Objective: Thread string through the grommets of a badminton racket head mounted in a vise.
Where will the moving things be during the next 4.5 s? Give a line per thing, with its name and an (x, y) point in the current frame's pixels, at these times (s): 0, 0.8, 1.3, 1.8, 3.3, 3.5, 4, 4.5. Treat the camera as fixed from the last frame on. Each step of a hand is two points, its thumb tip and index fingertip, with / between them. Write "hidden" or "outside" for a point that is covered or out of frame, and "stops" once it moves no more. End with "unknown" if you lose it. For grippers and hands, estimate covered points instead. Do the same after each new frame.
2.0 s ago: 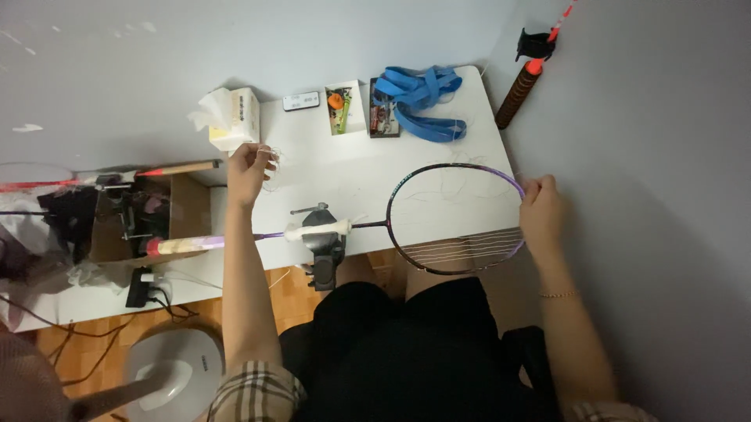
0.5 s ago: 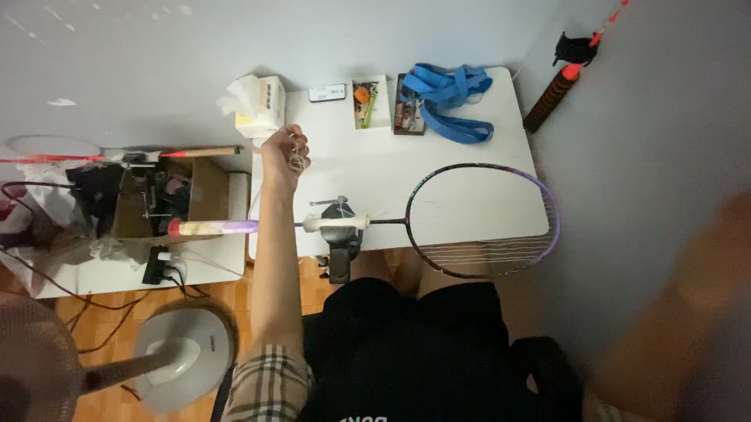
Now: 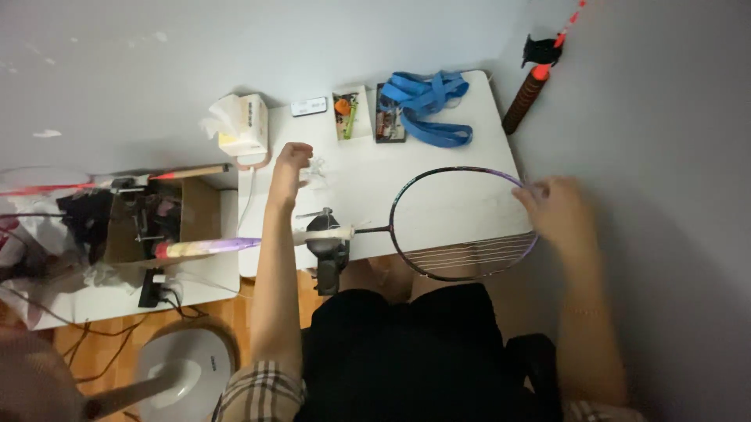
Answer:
thin white racket string: (446, 202) (524, 106) (494, 154) (513, 124) (439, 202) (420, 199) (396, 198) (386, 185)
left hand: (307, 157)/(310, 151) (509, 115)/(514, 118) (507, 108)/(509, 98) (521, 136)/(521, 134) (362, 201)/(374, 189) (349, 207)/(351, 186) (393, 205)/(389, 208) (386, 186)/(391, 186)
right hand: (517, 192)/(542, 190) (566, 116)/(569, 119) (586, 130)/(581, 135) (553, 140)/(563, 126) (522, 183)/(518, 150) (440, 167)/(450, 160) (398, 200)/(404, 193) (391, 185)/(393, 177)

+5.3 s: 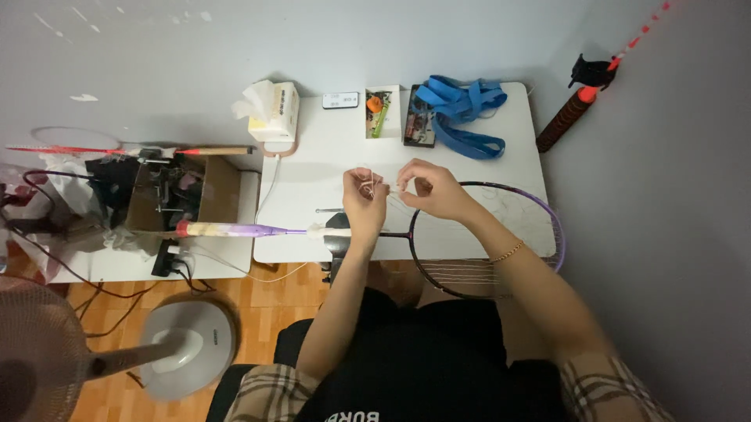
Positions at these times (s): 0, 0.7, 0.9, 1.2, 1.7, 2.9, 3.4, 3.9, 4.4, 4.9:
thin white racket string: (390, 191) (448, 142) (449, 168) (388, 189) (418, 144) (460, 118) (485, 147) (469, 133) (466, 140) (477, 216)
left hand: (385, 182)/(377, 176) (304, 167)/(300, 163) (346, 204)/(353, 201) (373, 180)/(382, 180) (320, 167)/(343, 194) (285, 170)/(284, 172) (477, 201)/(497, 163) (449, 191)/(451, 150) (449, 151)/(456, 125) (396, 151)/(389, 119)
right hand: (402, 194)/(405, 188) (601, 81)/(595, 88) (583, 76)/(579, 80) (401, 177)/(408, 185) (493, 92)/(486, 92) (598, 83)/(599, 77) (524, 92)/(507, 98) (541, 61)/(526, 74) (478, 115)/(475, 101) (556, 213)/(552, 219)

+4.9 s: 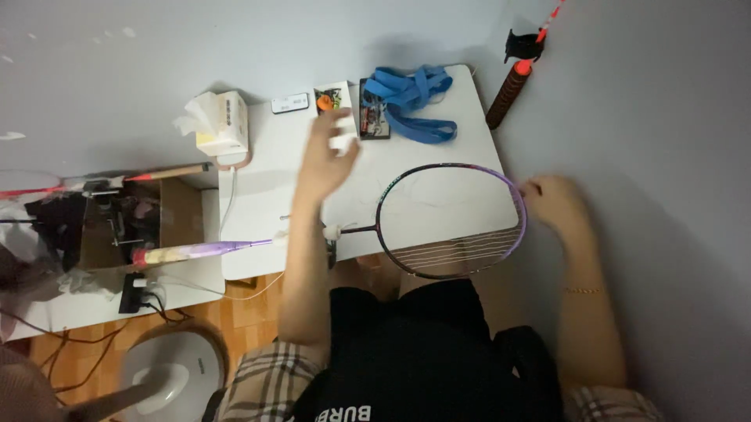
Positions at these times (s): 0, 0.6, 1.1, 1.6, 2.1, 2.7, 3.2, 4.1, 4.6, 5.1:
thin white racket string: (446, 199) (467, 164) (480, 168) (418, 107) (455, 203) (404, 207) (374, 204) (375, 193) (383, 193) (374, 194)
left hand: (357, 145)/(346, 113) (448, 97)/(468, 83) (467, 163)/(469, 143) outside/(332, 28) (371, 200)/(366, 196) (366, 198)/(372, 200) (368, 201)/(372, 204) (371, 197)/(373, 192) (362, 192)/(362, 191) (303, 173)/(304, 174)
right hand: (520, 188)/(518, 194) (517, 132)/(521, 125) (600, 27)/(587, 51) (484, 169)/(488, 167) (526, 135)/(524, 154) (413, 184)/(414, 177) (374, 207)/(381, 203) (380, 193)/(379, 192) (398, 175)/(400, 178) (397, 172)/(395, 182)

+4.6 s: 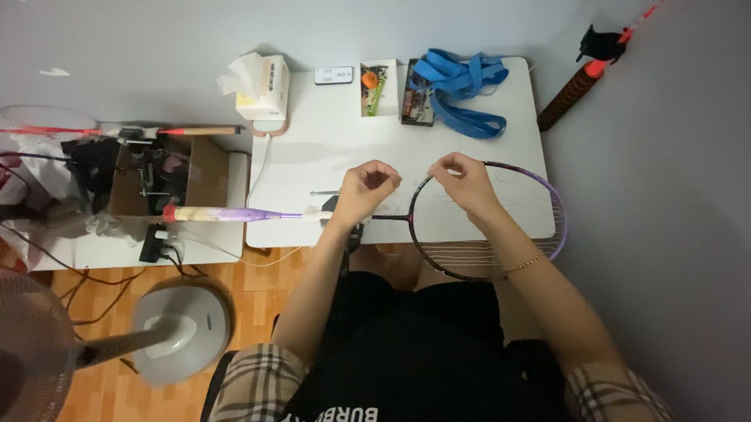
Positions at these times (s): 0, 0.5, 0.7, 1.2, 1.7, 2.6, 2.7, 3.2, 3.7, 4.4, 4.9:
thin white racket string: (417, 185) (407, 185) (418, 180) (484, 200) (527, 205) (488, 204) (484, 206) (482, 206) (482, 205) (519, 187) (468, 97)
left hand: (395, 182)/(395, 179) (337, 154)/(338, 155) (344, 152)/(354, 150) (386, 175)/(384, 153) (547, 206)/(547, 168) (402, 198)/(398, 199) (402, 201)/(401, 200) (368, 181)/(366, 185) (203, 126)/(228, 135) (480, 207)/(489, 168) outside
right hand: (435, 168)/(436, 171) (436, 165)/(431, 176) (462, 135)/(453, 146) (546, 173)/(564, 185) (725, 130)/(706, 146) (583, 162)/(568, 187) (581, 164)/(568, 188) (587, 164)/(571, 189) (587, 164)/(572, 188) (660, 51)/(633, 85) (531, 167)/(528, 152)

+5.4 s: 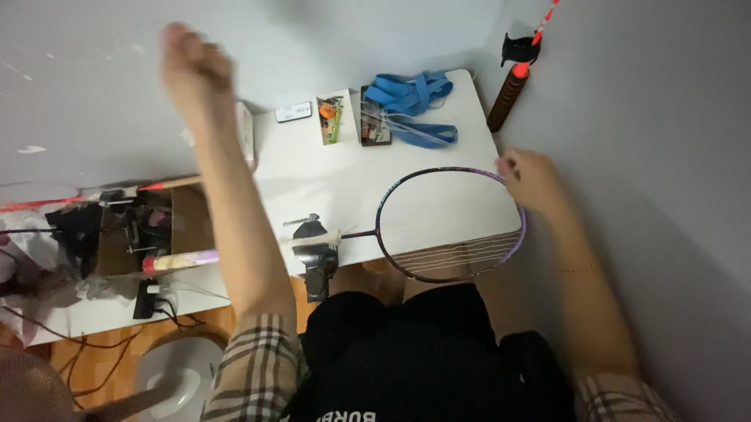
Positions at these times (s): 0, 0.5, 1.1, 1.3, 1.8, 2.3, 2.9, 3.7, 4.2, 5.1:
thin white racket string: (405, 127) (434, 162) (393, 128) (361, 141) (400, 121) (422, 165) (424, 173) (438, 175) (446, 116) (461, 119)
left hand: (168, 33)/(191, 52) (197, 96)/(209, 108) (284, 126)/(300, 133) (327, 134)/(343, 141) (259, 141)/(261, 116) (176, 172)/(176, 156) (166, 204)/(162, 194) (254, 194)/(230, 191) (422, 116)/(425, 96) (434, 109)/(439, 112)
right hand: (498, 163)/(505, 167) outside/(478, 3) (459, 91)/(443, 77) (377, 138)/(381, 138) (431, 70)/(420, 78) (515, 28)/(502, 40) (522, 33)/(513, 50) (532, 27)/(513, 7) (487, 42)/(470, 31) (488, 80)/(476, 90)

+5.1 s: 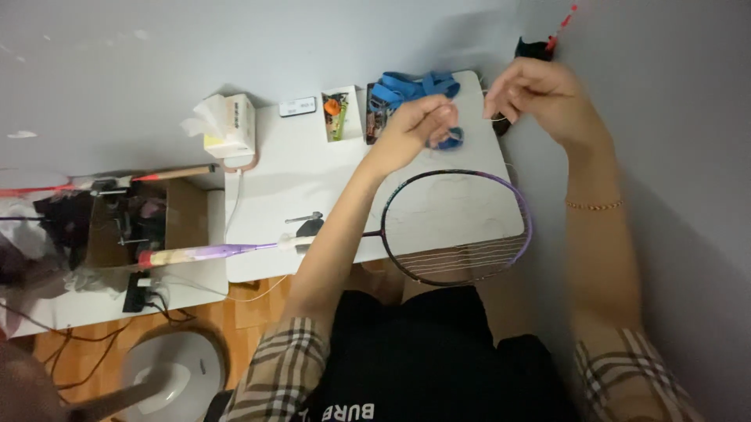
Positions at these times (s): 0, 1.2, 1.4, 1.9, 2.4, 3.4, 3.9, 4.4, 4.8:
thin white racket string: (475, 127) (464, 193) (457, 195) (446, 197) (444, 201) (453, 202) (487, 174) (473, 200) (466, 202)
left hand: (447, 115)/(452, 118) (370, 195)/(371, 180) (378, 215)/(382, 211) (351, 196)/(345, 195) (350, 186)/(352, 177) (392, 183)/(398, 174) (513, 121)/(514, 136) (485, 148)/(483, 166) (480, 170)/(477, 182)
right hand: (506, 90)/(493, 99) (519, 121)/(520, 124) (517, 133)/(515, 137) (531, 150)/(531, 152) (523, 171)/(527, 171) (582, 90)/(580, 102) (600, 85)/(605, 82) (518, 178)/(524, 176) (521, 177)/(523, 179)

